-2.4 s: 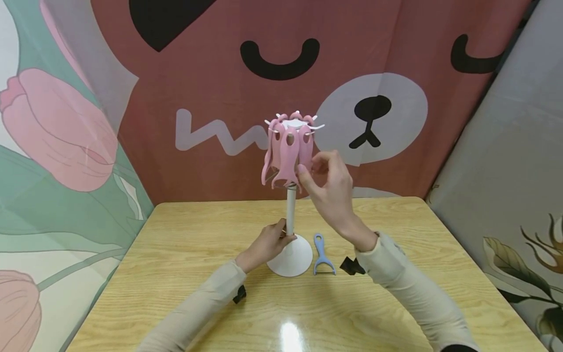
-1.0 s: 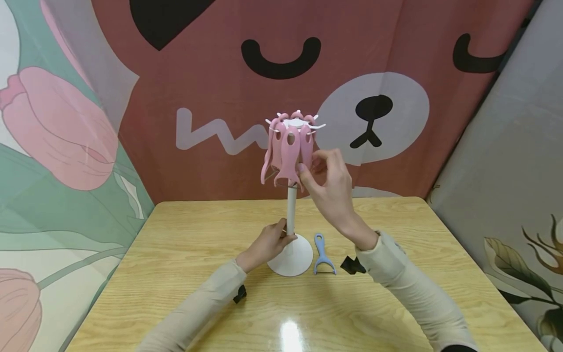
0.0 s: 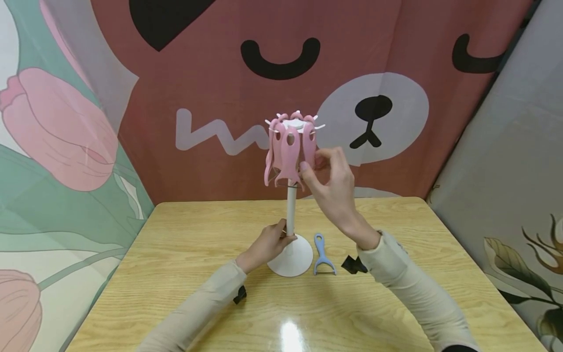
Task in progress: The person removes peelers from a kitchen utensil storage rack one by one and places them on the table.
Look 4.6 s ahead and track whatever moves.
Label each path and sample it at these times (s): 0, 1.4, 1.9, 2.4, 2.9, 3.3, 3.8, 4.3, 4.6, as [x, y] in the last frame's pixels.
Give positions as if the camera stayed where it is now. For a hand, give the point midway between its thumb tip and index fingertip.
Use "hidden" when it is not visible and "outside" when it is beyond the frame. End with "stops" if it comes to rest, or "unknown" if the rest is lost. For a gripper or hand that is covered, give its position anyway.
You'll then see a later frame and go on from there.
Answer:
pink peeler: [309, 154] [318, 156] [323, 158] [323, 161] [326, 164] [322, 169] [323, 175] [325, 179] [325, 182]
right hand: [310, 163] [318, 163] [322, 164] [322, 168] [325, 169] [323, 174] [324, 180] [327, 185] [327, 187]

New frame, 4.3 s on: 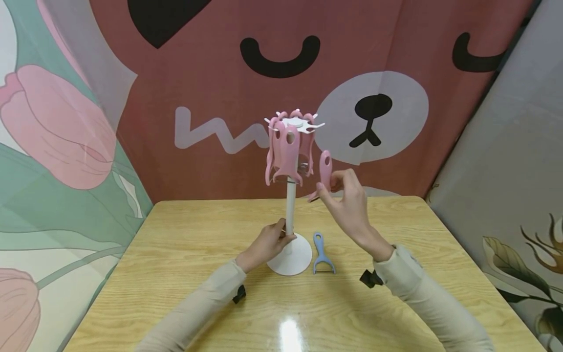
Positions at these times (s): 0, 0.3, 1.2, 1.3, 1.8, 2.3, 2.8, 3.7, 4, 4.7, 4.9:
pink peeler: [325, 178] [324, 180] [322, 188] [322, 190] [321, 192] [323, 193] [324, 198] [326, 209] [326, 210] [329, 216] [330, 217]
right hand: [326, 184] [326, 186] [323, 193] [323, 194] [323, 197] [325, 199] [325, 201] [327, 213] [329, 215] [331, 221] [332, 222]

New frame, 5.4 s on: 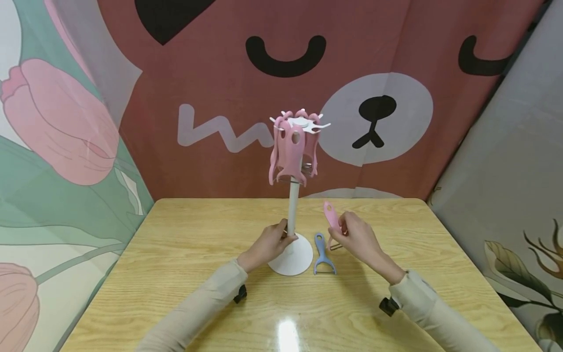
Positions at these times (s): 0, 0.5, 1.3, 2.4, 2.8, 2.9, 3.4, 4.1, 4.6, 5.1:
pink peeler: [334, 225] [338, 231] [343, 242] [346, 252] stops
right hand: [337, 230] [341, 235] [347, 245] [348, 252] [349, 254] [349, 255] [348, 257] [347, 256] [349, 248] [346, 241]

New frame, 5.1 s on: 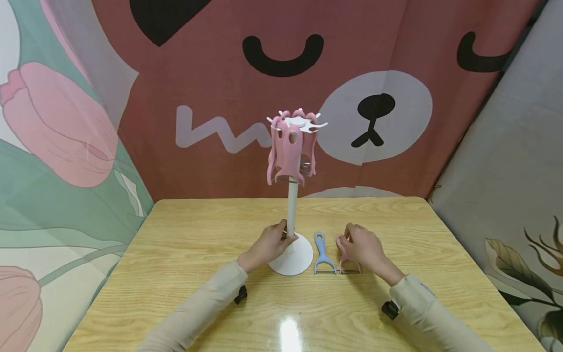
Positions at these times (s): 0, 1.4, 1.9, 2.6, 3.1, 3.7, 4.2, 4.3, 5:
right hand: [346, 240] [338, 220] [337, 211] [333, 192] [330, 181] [327, 163] [324, 153] [323, 152] [318, 149]

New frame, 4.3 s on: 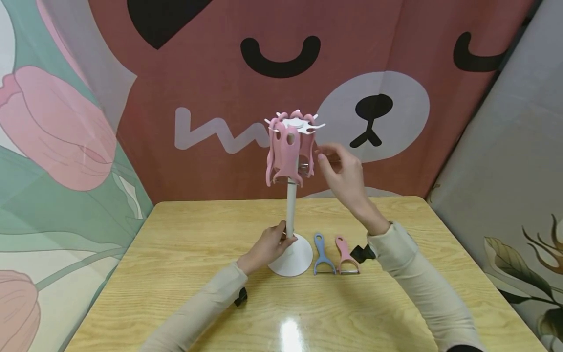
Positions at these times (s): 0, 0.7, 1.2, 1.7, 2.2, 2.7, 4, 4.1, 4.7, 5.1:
right hand: [321, 152] [316, 150] [315, 149] [312, 149] [312, 149] [310, 148] [317, 141] [317, 141] [320, 143] [322, 145]

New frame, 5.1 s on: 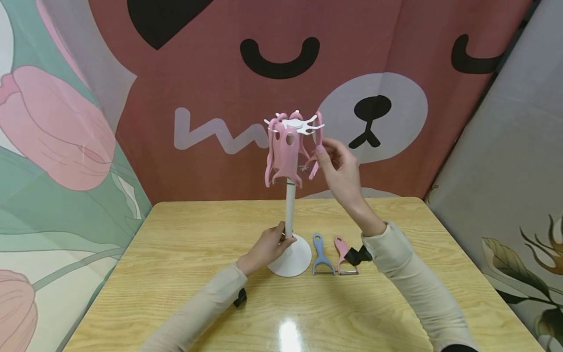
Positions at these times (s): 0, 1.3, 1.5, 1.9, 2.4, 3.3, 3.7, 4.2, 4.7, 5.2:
pink peeler: [319, 145] [322, 154] [323, 156] [326, 159] [328, 163] [330, 172] [331, 174] [333, 179] [334, 184] [336, 191]
right hand: [322, 146] [324, 155] [326, 156] [329, 159] [331, 163] [332, 169] [333, 172] [334, 177] [336, 183] [339, 190]

